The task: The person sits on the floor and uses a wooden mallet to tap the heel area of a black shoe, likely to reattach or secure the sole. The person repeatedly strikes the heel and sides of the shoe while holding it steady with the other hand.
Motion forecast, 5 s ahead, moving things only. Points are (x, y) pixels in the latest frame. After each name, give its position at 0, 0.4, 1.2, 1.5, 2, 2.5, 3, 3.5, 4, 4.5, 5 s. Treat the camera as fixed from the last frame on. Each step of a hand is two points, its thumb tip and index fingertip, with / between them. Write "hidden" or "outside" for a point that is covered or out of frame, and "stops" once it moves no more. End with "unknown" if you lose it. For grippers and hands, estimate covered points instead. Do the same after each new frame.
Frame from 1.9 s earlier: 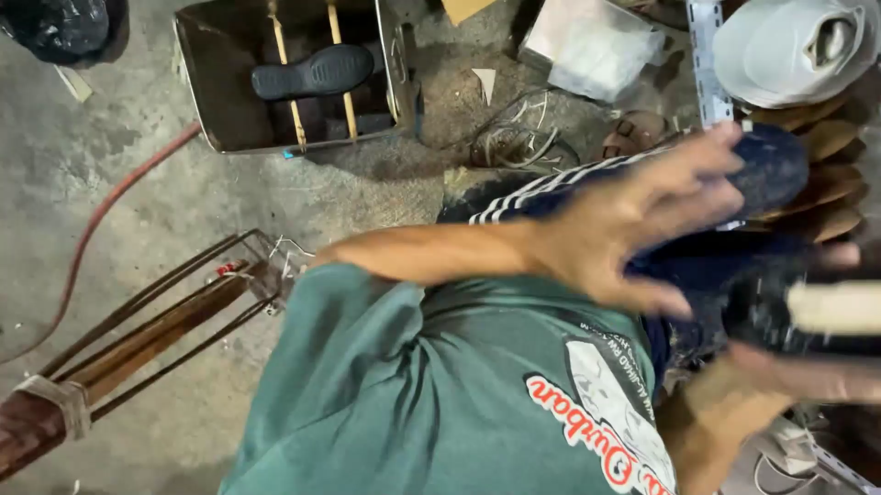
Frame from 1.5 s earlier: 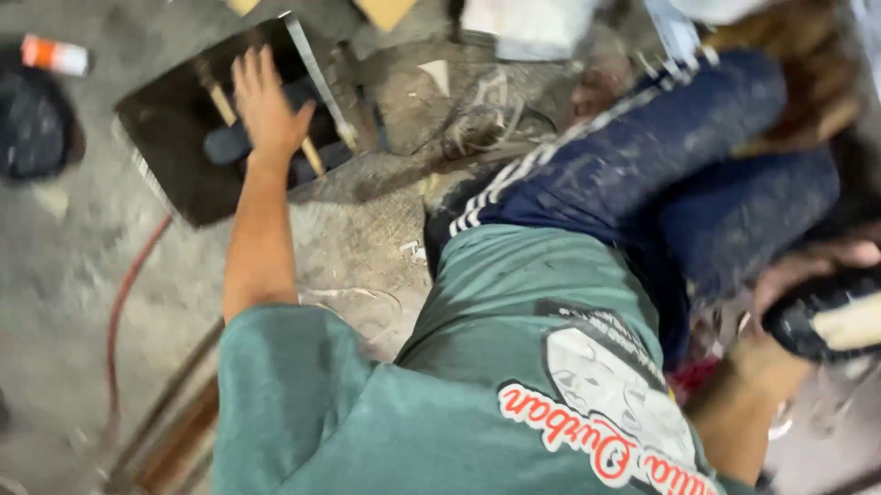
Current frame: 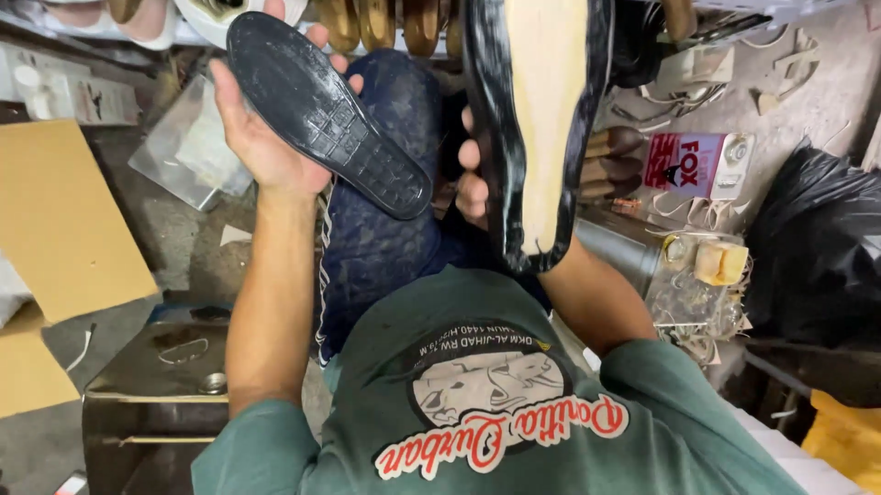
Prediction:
black rubber sole: (325, 114) (252, 110) (179, 99) (183, 103) (182, 96) (186, 94) (204, 118) (473, 223) (500, 270) (504, 249) (512, 209)
black leather shoe on a wooden last: (537, 117) (504, 75) (356, 134) (356, 137) (353, 133) (350, 127) (364, 143) (484, 180) (495, 202) (501, 201) (497, 188)
left hand: (220, 69)/(281, 7) (195, 70)/(278, 18) (336, 159)/(248, 14) (325, 160)/(244, 14) (318, 155)/(245, 12) (311, 151)/(253, 12) (324, 152)/(266, 37) (483, 229)/(403, 143) (500, 252)/(394, 172) (535, 244)/(523, 176) (532, 209)/(530, 158)
right hand: (532, 108)/(465, 118) (527, 98)/(455, 85) (423, 210)/(451, 135) (425, 210)/(453, 136) (425, 208)/(450, 134) (418, 204)/(445, 129) (435, 214)/(444, 142) (425, 85)/(444, 139) (427, 114)/(443, 161) (460, 110)/(454, 133) (530, 212)/(559, 178)

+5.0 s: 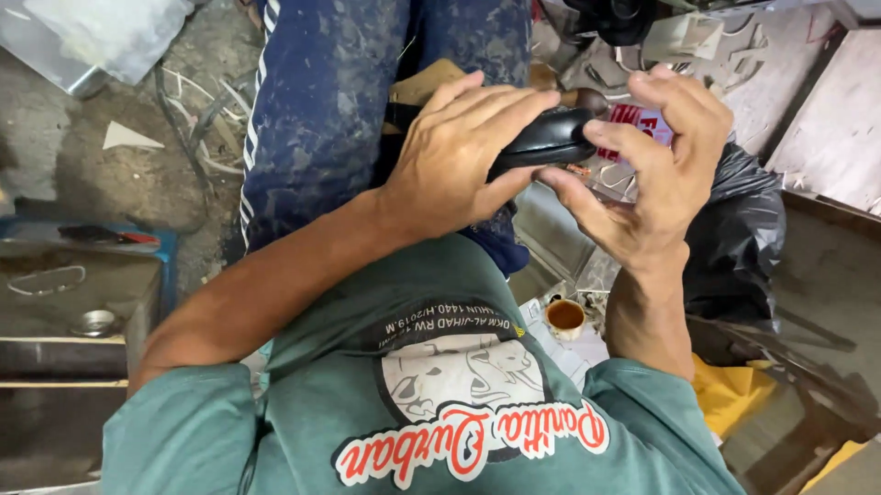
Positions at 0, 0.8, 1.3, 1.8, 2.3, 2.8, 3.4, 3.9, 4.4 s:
black rubber sole: (534, 159) (514, 170) (505, 212) (470, 213) (479, 201) (525, 198) (532, 193) (520, 188) (488, 226)
black leather shoe on a wooden last: (509, 131) (492, 141) (496, 172) (467, 165) (471, 159) (509, 155) (500, 146) (485, 143) (490, 184)
left hand: (542, 162)/(553, 99) (533, 167)/(540, 116) (517, 215)/(521, 151) (483, 208)/(479, 140) (493, 199)/(491, 130) (529, 184)/(530, 111) (541, 188)/(552, 98) (538, 185)/(527, 103) (495, 213)/(443, 128)
right hand: (547, 166)/(592, 130) (525, 167)/(569, 154) (524, 240)/(599, 108) (481, 227)/(536, 190) (484, 206)/(539, 197) (532, 216)/(600, 157) (534, 199)/(583, 190) (516, 197)/(571, 178) (528, 237)/(609, 125)

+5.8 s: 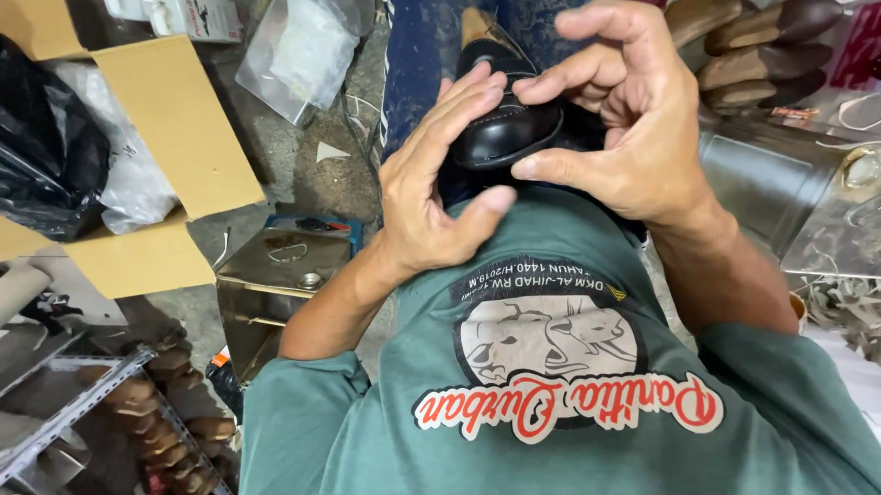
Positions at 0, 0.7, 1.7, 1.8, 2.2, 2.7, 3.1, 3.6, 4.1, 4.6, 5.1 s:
black rubber sole: (507, 158) (445, 136) (537, 68) (530, 57) (526, 43) (502, 26) (496, 3) outside outside (497, 41) (482, 2)
black leather shoe on a wooden last: (501, 107) (441, 94) (502, 33) (498, 20) outside outside outside outside outside outside outside
left hand: (514, 174)/(492, 98) (411, 166)/(366, 103) (504, 144)/(475, 81) (506, 142)/(480, 83) (506, 140)/(479, 86) (483, 34)/outside (469, 12)/outside outside outside (478, 32)/(455, 13) outside
right hand: (514, 172)/(568, 29) (636, 32)/outside (516, 89)/outside (507, 81)/outside (506, 68)/outside (491, 86)/outside (522, 36)/outside (517, 37)/outside (528, 31)/outside (525, 74)/(560, 14) (528, 47)/outside

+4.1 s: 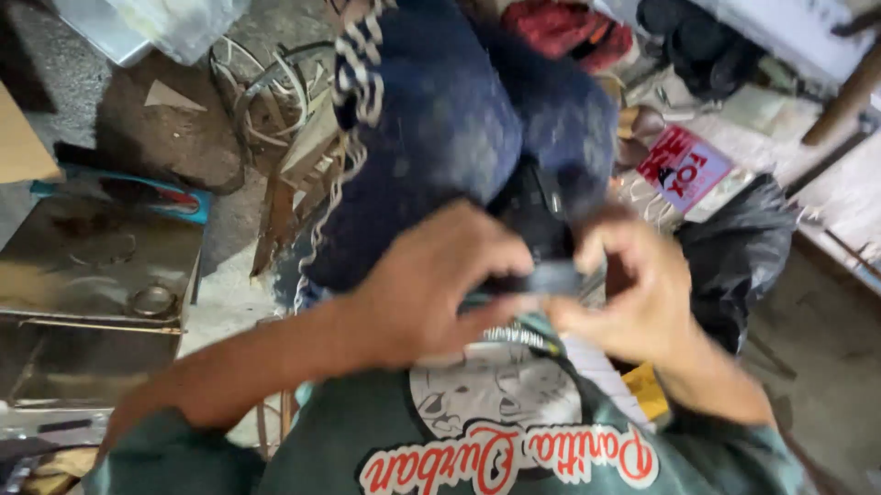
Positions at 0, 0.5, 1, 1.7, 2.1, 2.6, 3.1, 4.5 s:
black rubber sole: (540, 281) (523, 298) (527, 279) (526, 257) (516, 330) (501, 454) (499, 358) (504, 272)
black leather shoe on a wooden last: (531, 220) (521, 246) (525, 231) (523, 217) (514, 297) (501, 430) (504, 336) (509, 250)
left hand: (529, 303)/(517, 276) (524, 322)/(506, 292) (524, 284)/(513, 263) (516, 268)/(510, 229) (525, 361)/(521, 264) (511, 467)/(514, 416) (439, 402)/(422, 378) (476, 274)/(481, 250)
right hand: (544, 289)/(585, 263) (525, 305)/(569, 277) (536, 290)/(575, 260) (525, 279)/(566, 200) (524, 342)/(567, 268) (506, 435)/(557, 420) (522, 315)/(567, 282) (526, 268)/(575, 259)

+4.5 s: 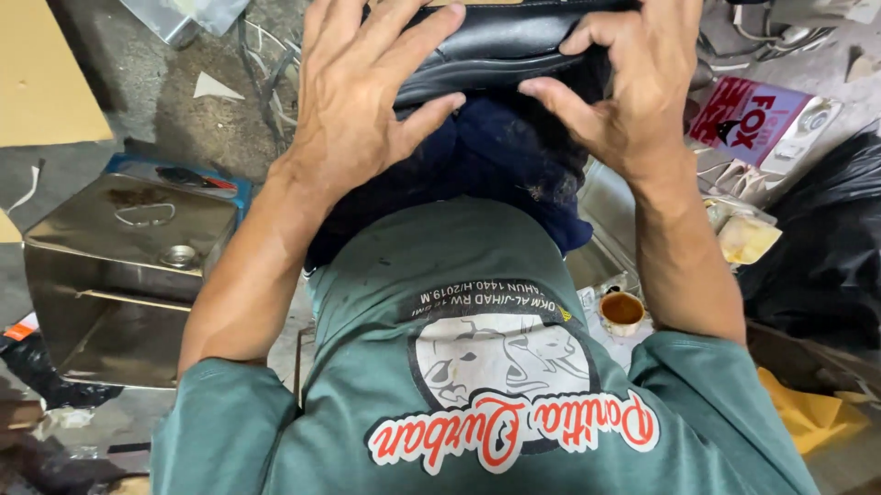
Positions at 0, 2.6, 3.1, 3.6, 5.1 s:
black rubber sole: (496, 76) (516, 94) (534, 106) (513, 112) (416, 167)
black leather shoe on a wooden last: (496, 36) (500, 56) (531, 72) (506, 75) (433, 105)
left hand: (464, 92)/(453, 18) (576, 89)/(573, 25) (581, 99)/(573, 43) (582, 109)/(575, 44) (439, 164)/(397, 101)

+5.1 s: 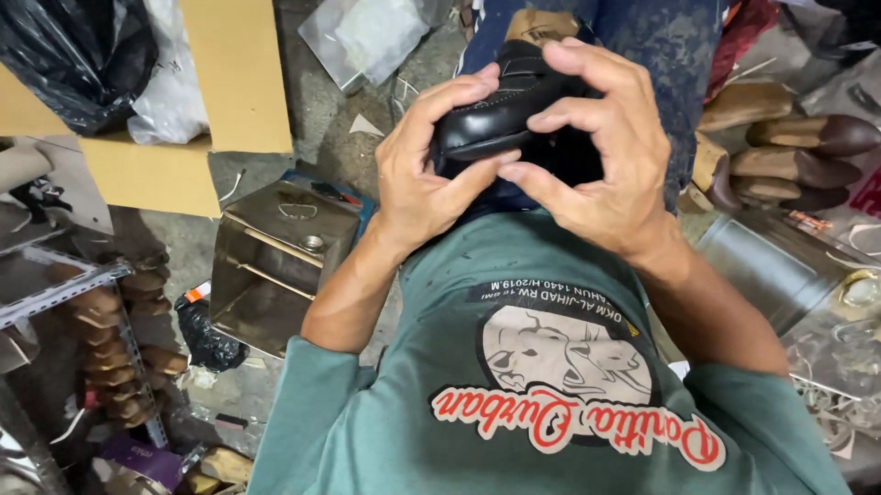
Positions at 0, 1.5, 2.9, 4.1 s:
black rubber sole: (493, 146) (597, 150) (518, 129) (497, 141)
black leather shoe on a wooden last: (512, 96) (603, 100) (527, 87) (531, 89)
left hand: (513, 149)/(484, 91) (604, 158)/(618, 92) (482, 151)/(464, 78) (485, 148)/(462, 107)
right hand: (506, 156)/(542, 116) (608, 169)/(694, 94) (507, 134)/(559, 50) (490, 142)/(516, 132)

